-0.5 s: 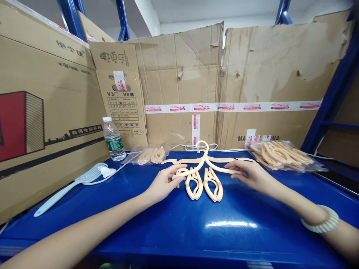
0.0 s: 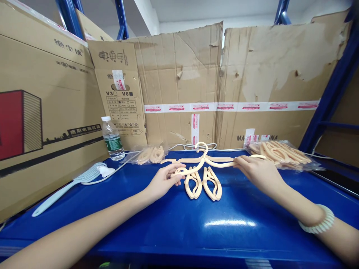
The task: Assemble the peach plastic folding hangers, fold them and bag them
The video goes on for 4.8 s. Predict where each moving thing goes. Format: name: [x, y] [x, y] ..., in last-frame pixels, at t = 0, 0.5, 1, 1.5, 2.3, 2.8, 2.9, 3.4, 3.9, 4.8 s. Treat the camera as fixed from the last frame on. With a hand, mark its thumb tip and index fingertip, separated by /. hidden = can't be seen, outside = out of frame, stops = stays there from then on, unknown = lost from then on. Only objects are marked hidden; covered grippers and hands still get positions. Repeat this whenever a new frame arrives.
peach plastic folding hanger: [193, 184] [193, 184] [193, 184] [193, 184] [193, 184] [193, 184] [193, 184] [194, 180] [187, 178] [187, 178]
peach plastic folding hanger: [212, 184] [212, 184] [212, 184] [212, 184] [212, 184] [212, 184] [212, 184] [212, 184] [205, 181] [204, 177]
peach plastic folding hanger: [204, 161] [202, 159] [202, 173] [201, 184] [204, 179] [213, 184] [218, 179] [229, 182] [221, 182] [220, 179]
left hand: [185, 175]/[186, 168] [184, 174]/[185, 167] [184, 172]/[181, 163] [193, 178]/[185, 173] [195, 186]/[198, 174] [197, 194]/[203, 171] [195, 191]/[200, 169] [200, 224]/[209, 191] [200, 223]/[210, 194] [185, 189]/[192, 181]
right hand: [236, 163]/[237, 166] [234, 164]/[228, 157] [232, 162]/[226, 157] [220, 182]/[212, 182] [221, 187]/[209, 181] [227, 187]/[213, 175] [230, 178]/[218, 170] [239, 200]/[222, 176] [229, 199]/[216, 177] [227, 194]/[216, 176]

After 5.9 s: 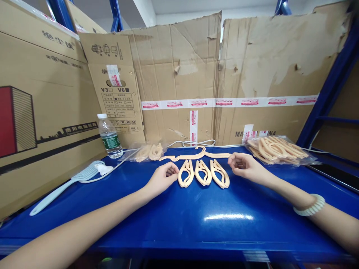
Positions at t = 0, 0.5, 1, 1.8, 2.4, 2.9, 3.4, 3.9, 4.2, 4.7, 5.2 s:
peach plastic folding hanger: [204, 153] [204, 153] [204, 153] [204, 153] [204, 153] [204, 153] [204, 153] [207, 156] [209, 155] [216, 142] [208, 151]
left hand: [177, 176]/[179, 174] [179, 176]/[180, 175] [179, 176]/[180, 175] [178, 177]/[180, 175] [179, 176]/[180, 175] [179, 177]/[180, 175] [179, 177]/[181, 176] [179, 175]/[181, 175] [181, 175]/[180, 174] [178, 172]/[179, 166] [179, 166]/[174, 153]
right hand: [231, 171]/[230, 166] [233, 172]/[231, 165] [235, 172]/[233, 166] [234, 170]/[233, 167] [234, 171]/[233, 164] [235, 168]/[232, 162] [234, 163]/[229, 158] [231, 162]/[229, 162] [232, 162]/[231, 162] [239, 152]/[238, 153] [235, 162]/[236, 162]

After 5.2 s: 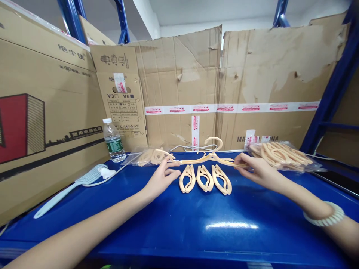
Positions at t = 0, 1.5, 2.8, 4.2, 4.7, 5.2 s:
peach plastic folding hanger: [210, 156] [204, 160] [203, 186] [244, 176] [238, 178] [237, 178]
left hand: [181, 171]/[176, 158] [184, 171]/[184, 171] [195, 189]/[193, 178] [190, 189]/[195, 175] [185, 180]/[188, 173] [181, 176]/[183, 172]
right hand: [237, 168]/[238, 168] [234, 163]/[230, 157] [227, 213]/[206, 183] [234, 171]/[236, 175] [241, 195]/[233, 180] [244, 196]/[240, 186]

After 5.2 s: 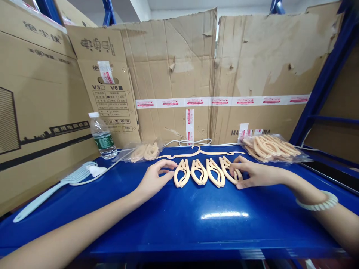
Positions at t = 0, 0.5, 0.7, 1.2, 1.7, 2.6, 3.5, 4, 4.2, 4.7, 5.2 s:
peach plastic folding hanger: [200, 152] [200, 152] [200, 152] [200, 152] [200, 152] [202, 152] [210, 137] [194, 150] [194, 152] [193, 153] [195, 172]
left hand: [175, 171]/[177, 167] [174, 173]/[177, 169] [174, 174]/[179, 170] [181, 191]/[189, 173] [184, 194]/[192, 177] [174, 171]/[174, 166] [172, 166]/[171, 160] [177, 169]/[176, 156] [175, 165]/[176, 160] [176, 165]/[176, 163] [176, 166]/[174, 157]
right hand: [236, 188]/[233, 179] [236, 188]/[225, 167] [235, 187]/[223, 163] [233, 187]/[221, 162] [228, 183]/[220, 163] [229, 159]/[223, 152] [236, 150]/[238, 151] [227, 161]/[225, 161] [227, 162]/[223, 160] [230, 159]/[221, 154] [224, 157]/[219, 154]

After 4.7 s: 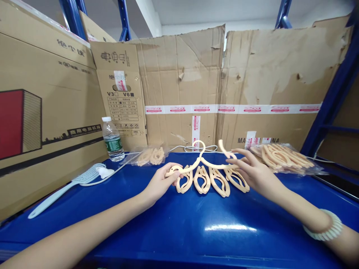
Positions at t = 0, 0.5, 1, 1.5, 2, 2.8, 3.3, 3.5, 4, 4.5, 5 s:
peach plastic folding hanger: [184, 181] [184, 181] [184, 181] [184, 181] [184, 181] [184, 181] [184, 181] [184, 181] [186, 178] [185, 177] [182, 168]
peach plastic folding hanger: [201, 180] [201, 180] [201, 180] [201, 180] [201, 180] [201, 180] [201, 180] [201, 180] [201, 180] [202, 179] [197, 168]
peach plastic folding hanger: [219, 182] [219, 182] [219, 182] [219, 182] [219, 182] [219, 182] [219, 182] [219, 182] [219, 182] [219, 180] [211, 169]
peach plastic folding hanger: [237, 179] [237, 179] [237, 179] [237, 179] [237, 179] [237, 179] [237, 179] [237, 179] [236, 176] [234, 175] [225, 167]
peach plastic folding hanger: [200, 160] [202, 179] [201, 192] [203, 186] [204, 182] [248, 163] [255, 177] [254, 179] [251, 175] [253, 178] [241, 170]
left hand: [183, 171]/[183, 168] [184, 172]/[181, 163] [193, 184]/[189, 167] [195, 190]/[197, 182] [195, 191]/[198, 177] [190, 188]/[192, 179] [186, 190]/[194, 178] [185, 191]/[194, 178] [191, 200]/[199, 182] [199, 214]/[207, 190] [197, 195]/[201, 175]
right hand: [238, 167]/[228, 162] [233, 166]/[227, 162] [219, 193]/[211, 191] [221, 200]/[207, 182] [222, 197]/[209, 181] [244, 161]/[243, 164] [249, 172]/[252, 173] [251, 174]/[252, 175] [229, 191]/[223, 168] [224, 203]/[214, 176] [211, 189]/[205, 169]

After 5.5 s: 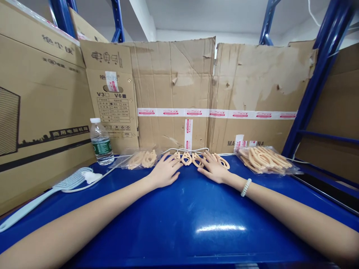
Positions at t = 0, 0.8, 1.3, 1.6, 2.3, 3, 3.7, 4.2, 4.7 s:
clear plastic bag: [136, 159] [179, 172] [207, 198] stops
left hand: [180, 172]/[185, 163] [179, 187]/[181, 192] [184, 226]/[189, 229] [194, 238]/[205, 219] [193, 221]/[206, 207] [193, 220]/[202, 217] [192, 221]/[207, 213] [191, 221]/[206, 208] [191, 221]/[207, 207]
right hand: [198, 169]/[196, 159] [216, 157]/[214, 159] [215, 157]/[212, 156] [201, 187]/[196, 170] [202, 211]/[189, 180] [210, 193]/[213, 185] [209, 200]/[213, 201] [228, 163]/[214, 156] [235, 168]/[215, 160]

